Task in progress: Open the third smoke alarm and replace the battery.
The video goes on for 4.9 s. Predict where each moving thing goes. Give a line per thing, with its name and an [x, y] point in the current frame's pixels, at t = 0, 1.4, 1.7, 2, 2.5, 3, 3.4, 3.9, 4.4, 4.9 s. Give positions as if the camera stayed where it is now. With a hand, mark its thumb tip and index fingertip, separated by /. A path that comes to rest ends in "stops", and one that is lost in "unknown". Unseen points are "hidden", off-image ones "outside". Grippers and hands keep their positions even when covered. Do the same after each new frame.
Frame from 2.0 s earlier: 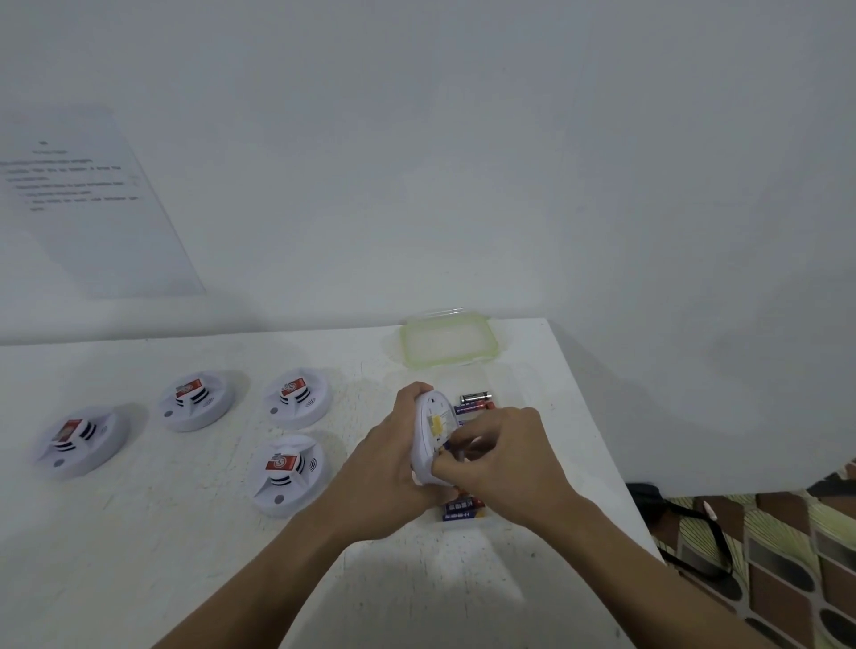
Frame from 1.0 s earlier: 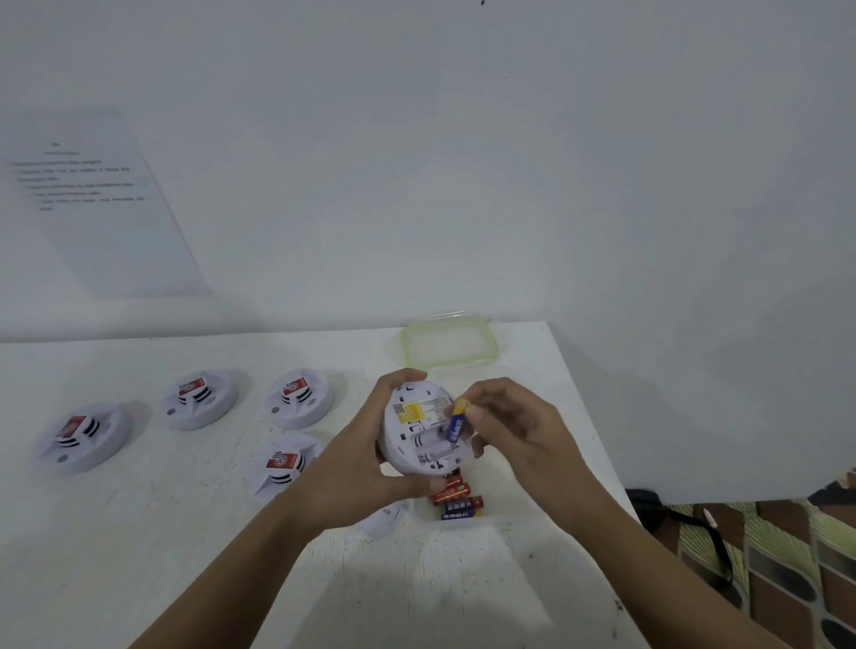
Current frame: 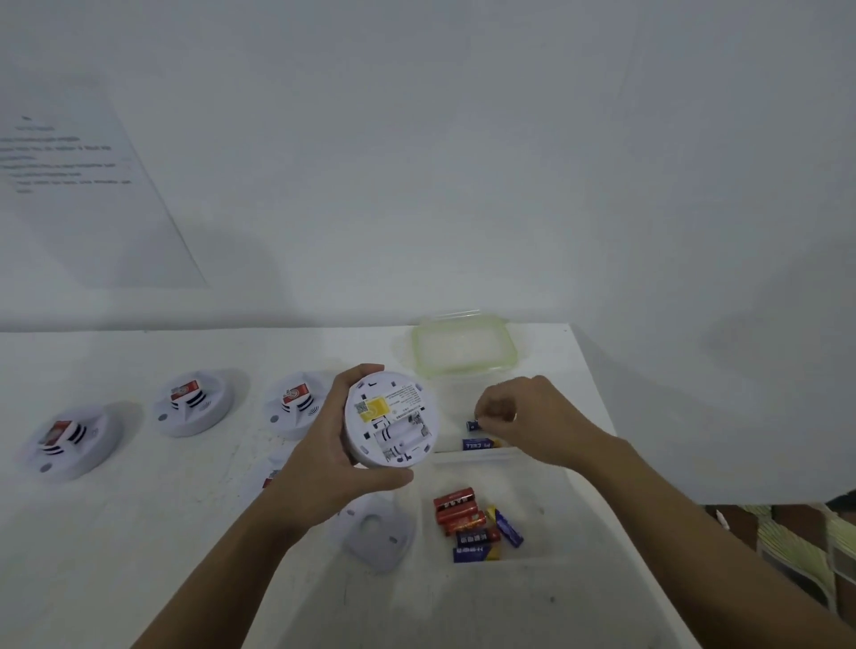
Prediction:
blue and yellow battery: [481, 443] [451, 426] [444, 431] [423, 441] [416, 450] [414, 441] [411, 432] [403, 424] [403, 423] [415, 440]
blue and red battery: [475, 426] [475, 426] [475, 426] [475, 426] [475, 426] [475, 426] [475, 426] [472, 420] [462, 404] [464, 393]
left hand: [408, 482]/[387, 377] [423, 482]/[393, 382] [431, 487]/[385, 382] [431, 487]/[382, 382] [428, 485]/[389, 378] [426, 473]/[392, 371] [422, 466]/[394, 366] [413, 456]/[385, 361] [414, 458]/[384, 361] [422, 476]/[394, 378]
right hand: [484, 418]/[479, 424] [450, 424]/[448, 415] [443, 431]/[464, 416] [421, 427]/[429, 408] [419, 436]/[428, 428] [430, 423]/[416, 449] [459, 393]/[454, 395] [485, 417]/[477, 419] [464, 404]/[463, 403] [473, 375]/[461, 369]

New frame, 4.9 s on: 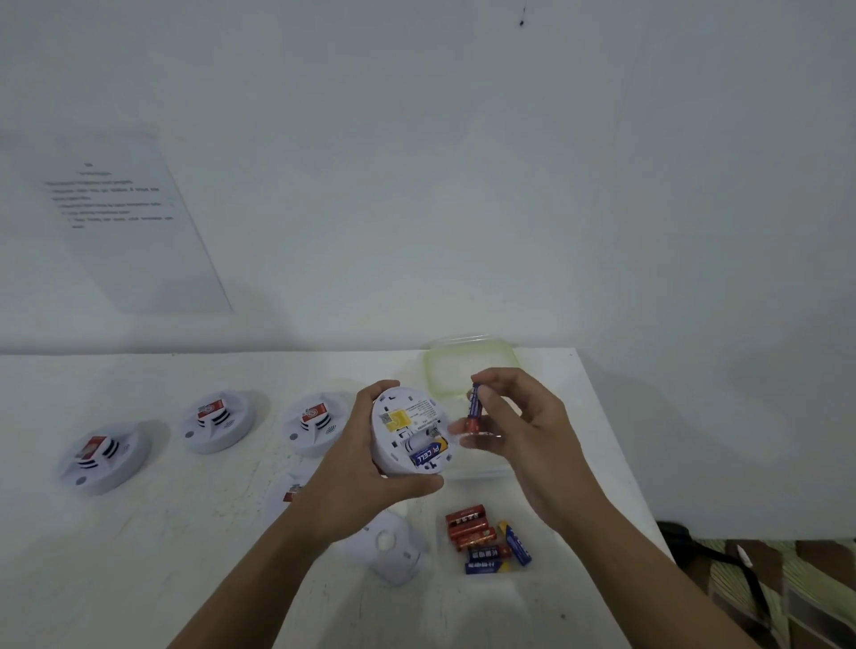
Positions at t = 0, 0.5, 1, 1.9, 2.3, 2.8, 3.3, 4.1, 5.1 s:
white round smoke alarm: [411, 432] [413, 459] [404, 455] [426, 449] [386, 439] [251, 490] [241, 489] [291, 464] [288, 456]
white alarm back plate: [387, 545] [387, 545] [387, 545] [387, 545] [387, 545] [387, 545] [365, 509] [315, 449] [308, 447]
blue and yellow battery: [429, 452] [431, 481] [433, 481] [437, 482] [399, 468] [268, 513] [256, 512] [301, 498] hidden
blue and red battery: [475, 408] [445, 446] [412, 473] [434, 459] [397, 447] [256, 499] [244, 497] [283, 490] hidden
left hand: [436, 487]/[410, 394] [440, 514]/[415, 419] [439, 511]/[413, 410] [450, 509]/[429, 405] [416, 504]/[376, 386] [278, 555]/[254, 442] [261, 554]/[244, 442] [318, 519]/[292, 413] [321, 505]/[294, 406]
right hand: [483, 392]/[472, 386] [447, 445]/[446, 422] [415, 471]/[404, 456] [415, 466]/[448, 415] [378, 454]/[416, 409] [358, 527]/[372, 498] [355, 502]/[356, 489] [292, 423]/[295, 407] [260, 454]/[289, 410]

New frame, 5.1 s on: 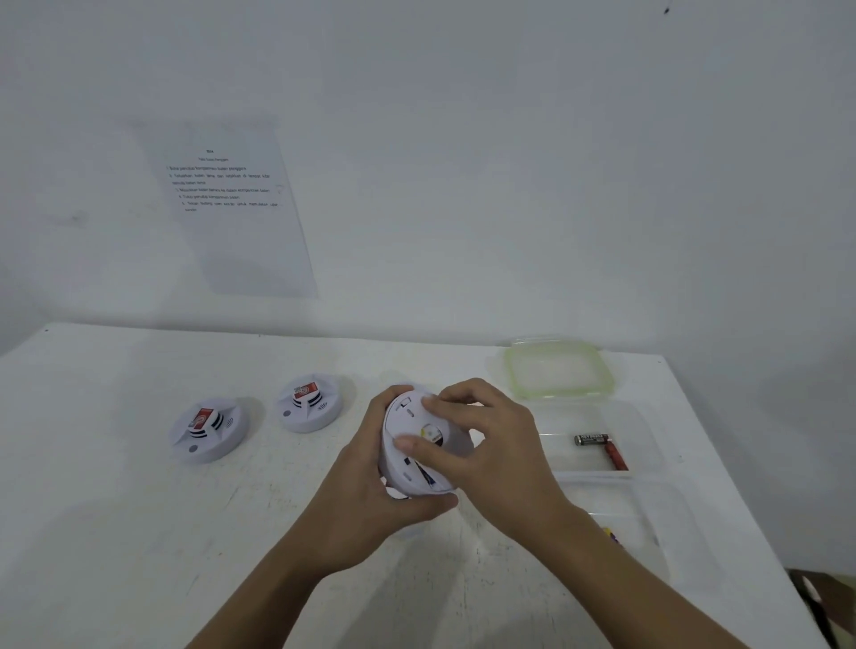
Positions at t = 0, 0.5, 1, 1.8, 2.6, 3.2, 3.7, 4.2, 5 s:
white round smoke alarm: [421, 444] [420, 448] [420, 442] [426, 439] [412, 438] [382, 442] [335, 413] [311, 398] [286, 458]
left hand: [453, 495]/[426, 395] [449, 501]/[430, 401] [450, 495]/[425, 395] [461, 493]/[429, 388] [460, 490]/[410, 389] [403, 502]/[385, 403] [320, 441]/[311, 377] [308, 432]/[303, 368] [284, 490]/[288, 426]
right hand: [400, 440]/[417, 399] [413, 470]/[427, 426] [412, 457]/[429, 419] [416, 427]/[441, 423] [409, 411]/[422, 400] [407, 398]/[390, 390] [383, 401]/[369, 377] [329, 428]/[343, 367] [286, 493]/[301, 423]

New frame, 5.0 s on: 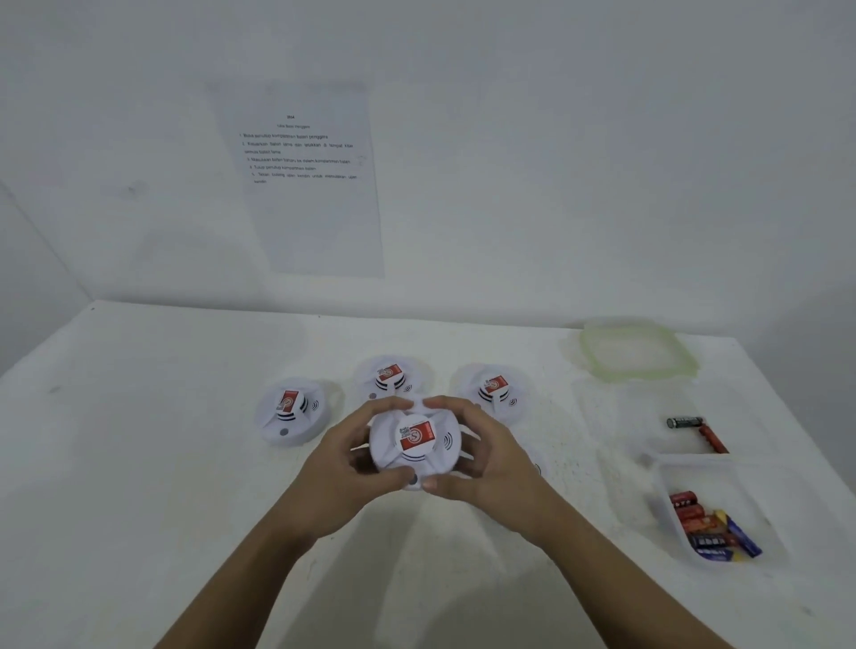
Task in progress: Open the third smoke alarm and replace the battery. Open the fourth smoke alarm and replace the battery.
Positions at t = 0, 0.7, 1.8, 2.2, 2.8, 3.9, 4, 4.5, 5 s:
white round smoke alarm: [415, 443] [403, 448] [405, 446] [403, 450] [402, 452] [397, 448] [395, 449] [384, 465] [384, 469]
left hand: [415, 476]/[413, 410] [401, 483]/[397, 419] [403, 481]/[401, 415] [391, 472]/[390, 415] [391, 477]/[390, 417] [384, 472]/[385, 413] [381, 471]/[383, 415] [371, 477]/[372, 426] [372, 477]/[371, 432]
right hand: [420, 478]/[425, 407] [413, 481]/[419, 419] [413, 482]/[421, 419] [412, 481]/[420, 421] [412, 479]/[417, 421] [408, 477]/[409, 416] [406, 479]/[408, 417] [389, 481]/[389, 435] [387, 485]/[387, 439]

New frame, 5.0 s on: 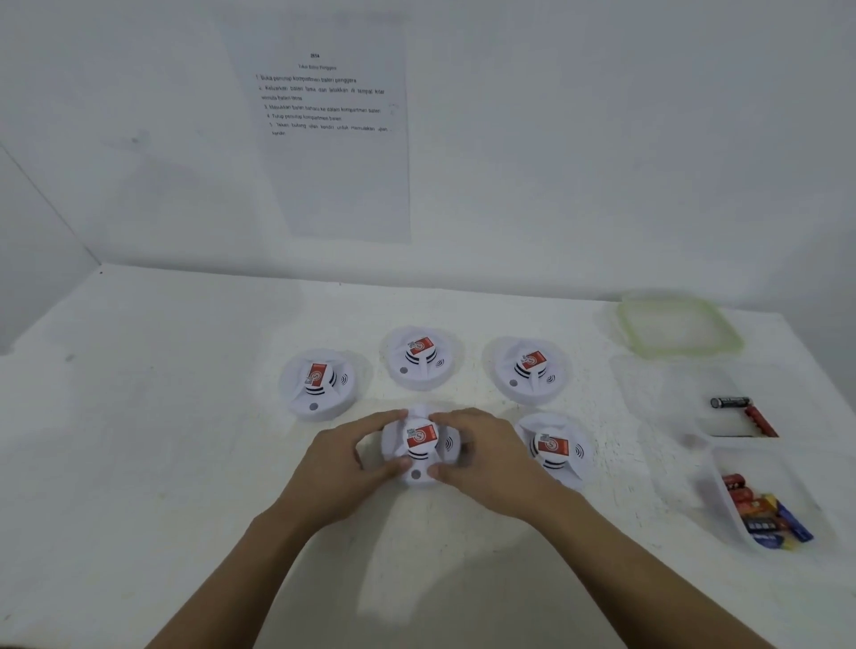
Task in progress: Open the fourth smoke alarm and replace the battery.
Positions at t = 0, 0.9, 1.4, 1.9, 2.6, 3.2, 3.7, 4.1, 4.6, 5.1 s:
white round smoke alarm: [421, 356] [423, 350] [461, 288] [600, 358] [750, 449] [727, 450] [676, 438] [595, 451] [599, 471] [656, 438]
white alarm back plate: hidden hidden hidden hidden [742, 441] [732, 444] [704, 437] [673, 445] [632, 511] [648, 515]
black and silver battery: hidden hidden hidden hidden hidden hidden hidden [620, 464] [628, 483] [689, 450]
black and silver battery: hidden hidden hidden hidden hidden hidden hidden [606, 458] [613, 477] [672, 444]
left hand: [410, 455]/[407, 408] [428, 375]/[416, 324] [464, 315]/[453, 261] [600, 383]/[593, 306] [773, 524]/[719, 388] [756, 513]/[706, 388] [706, 502]/[678, 377] [624, 519]/[589, 400] [632, 540]/[594, 422] [683, 507]/[650, 380]
right hand: [426, 463]/[423, 415] [445, 366]/[444, 331] [483, 295]/[491, 261] [602, 342]/[608, 307] [755, 477]/[750, 416] [727, 478]/[710, 400] [699, 449]/[699, 393] [687, 424]/[686, 420] [648, 480]/[615, 481] [725, 437]/[719, 418]

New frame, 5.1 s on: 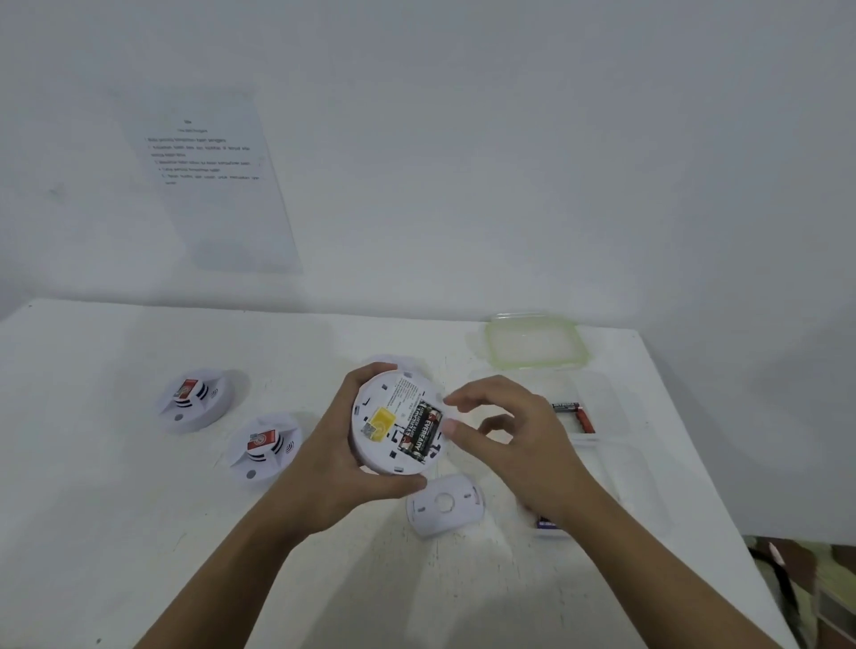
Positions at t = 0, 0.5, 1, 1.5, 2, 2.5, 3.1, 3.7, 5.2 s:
white round smoke alarm: [399, 423] [459, 403] [501, 399] [513, 404] [520, 438] [538, 429] [534, 453] [516, 463] [497, 389]
black and silver battery: [428, 434] [486, 413] [521, 413] [544, 412] [615, 489] hidden hidden hidden [613, 506]
black and silver battery: [415, 428] [472, 408] [511, 406] [525, 407] [531, 446] [552, 435] [548, 457] [526, 468] [613, 454]
left hand: [420, 483]/[399, 375] [485, 461]/[457, 358] [521, 453]/[501, 358] [533, 459]/[511, 362] [538, 502]/[524, 402] [560, 492]/[542, 389] [561, 509]/[538, 409] [538, 517]/[523, 419] [522, 444]/[498, 349]
right hand: [448, 419]/[447, 404] [481, 427]/[491, 397] [515, 392]/[526, 394] [548, 400]/[556, 397] [605, 470]/[602, 471] [570, 441]/[570, 421] [535, 458]/[556, 441] [527, 489]/[536, 455] [604, 430]/[602, 433]

